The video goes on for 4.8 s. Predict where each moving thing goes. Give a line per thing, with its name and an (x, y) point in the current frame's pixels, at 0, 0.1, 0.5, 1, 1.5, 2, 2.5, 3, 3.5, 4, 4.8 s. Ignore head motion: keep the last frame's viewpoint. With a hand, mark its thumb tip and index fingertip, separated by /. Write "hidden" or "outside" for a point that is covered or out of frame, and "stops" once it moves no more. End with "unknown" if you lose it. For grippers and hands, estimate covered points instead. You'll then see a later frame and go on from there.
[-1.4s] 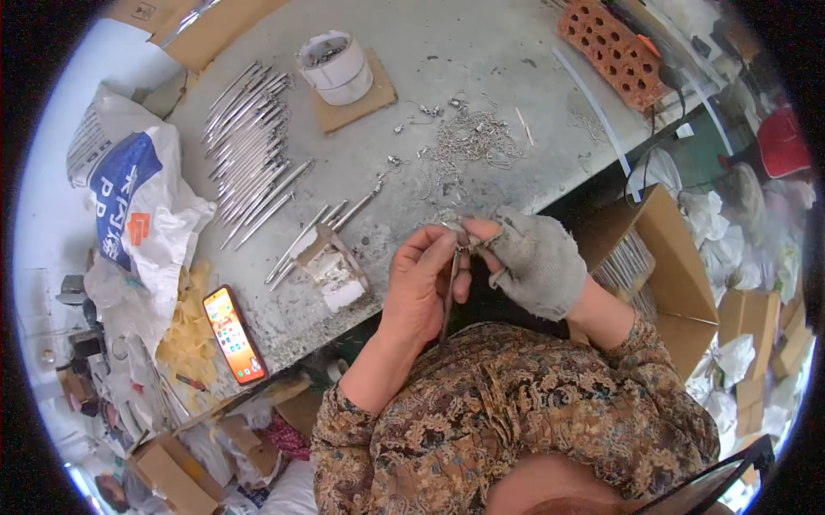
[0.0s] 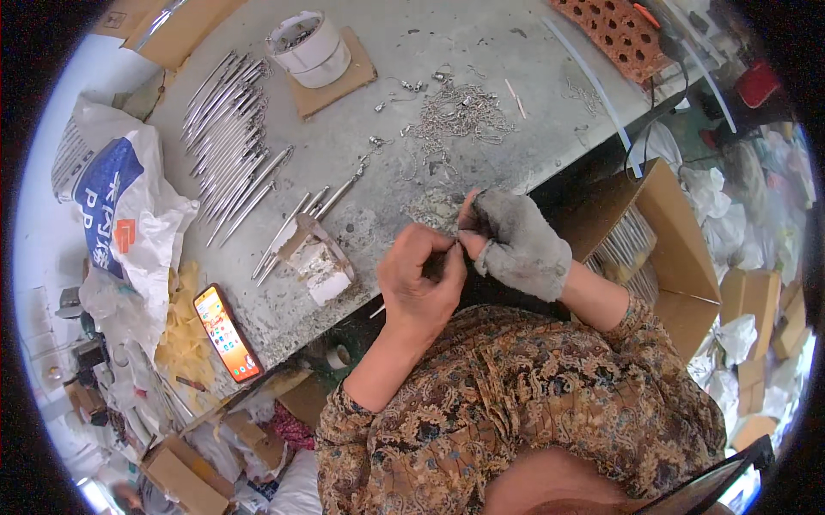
tapered silver metal rod: (418, 276) (418, 279) (422, 280) (427, 281) (422, 281) (418, 283) (316, 247) (238, 218) (245, 215) stops
tapered silver metal rod: (280, 234) (280, 234) (280, 234) (280, 234) (280, 234) (280, 234) (280, 234) (280, 234) (280, 234) (270, 237) (422, 274)
left hand: (452, 245)/(446, 248) (454, 245)/(447, 248) (455, 249)/(447, 252) (457, 256)/(451, 257) (452, 253)/(445, 260) (453, 252)/(448, 251) (466, 278)/(463, 283) (259, 216)/(255, 199) (282, 229)/(273, 221) (262, 256)/(253, 248) (413, 213)/(434, 215)
right hand: (469, 239)/(470, 225) (468, 238)/(470, 222) (469, 241)/(469, 230) (473, 239)/(477, 223) (472, 247)/(471, 238) (469, 243)/(472, 230) (476, 270)/(476, 264) (479, 245)/(465, 223) (485, 166)/(482, 148) (472, 113)/(468, 102) (458, 139)/(456, 137)

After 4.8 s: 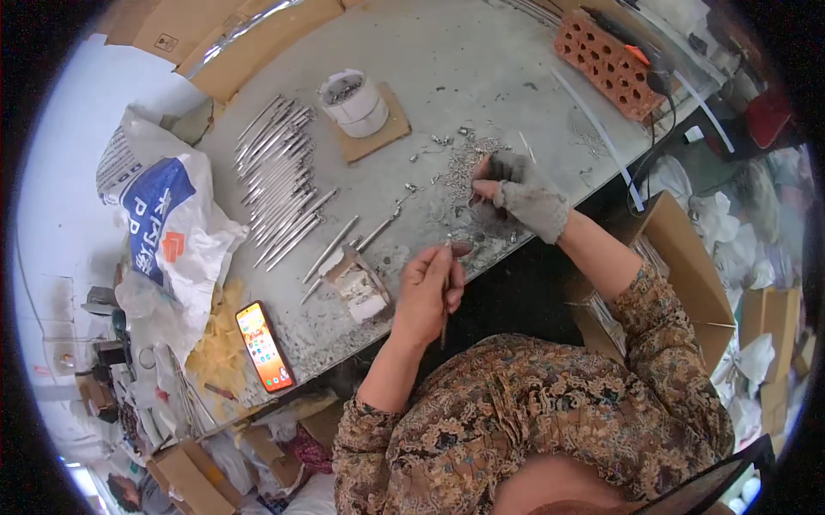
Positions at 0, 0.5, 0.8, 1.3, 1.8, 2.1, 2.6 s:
tapered silver metal rod: (446, 294) (461, 319) (466, 331) (469, 332) (460, 336) (459, 322) (450, 314)
short thin metal chain: hidden (478, 259) (486, 273) (492, 273) (484, 273) (481, 273) (476, 278)
left hand: (441, 247)/(458, 249) (473, 273)/(483, 281) (481, 289)/(489, 297) (493, 297)/(486, 297) (477, 285)/(481, 293) (463, 277)/(467, 279) (450, 274)/(450, 271)
right hand: (478, 185)/(477, 183) (513, 214)/(498, 225) (527, 232)/(504, 244) (530, 236)/(509, 248) (484, 255)/(480, 257) (494, 267)/(483, 252) (504, 287)/(494, 278)

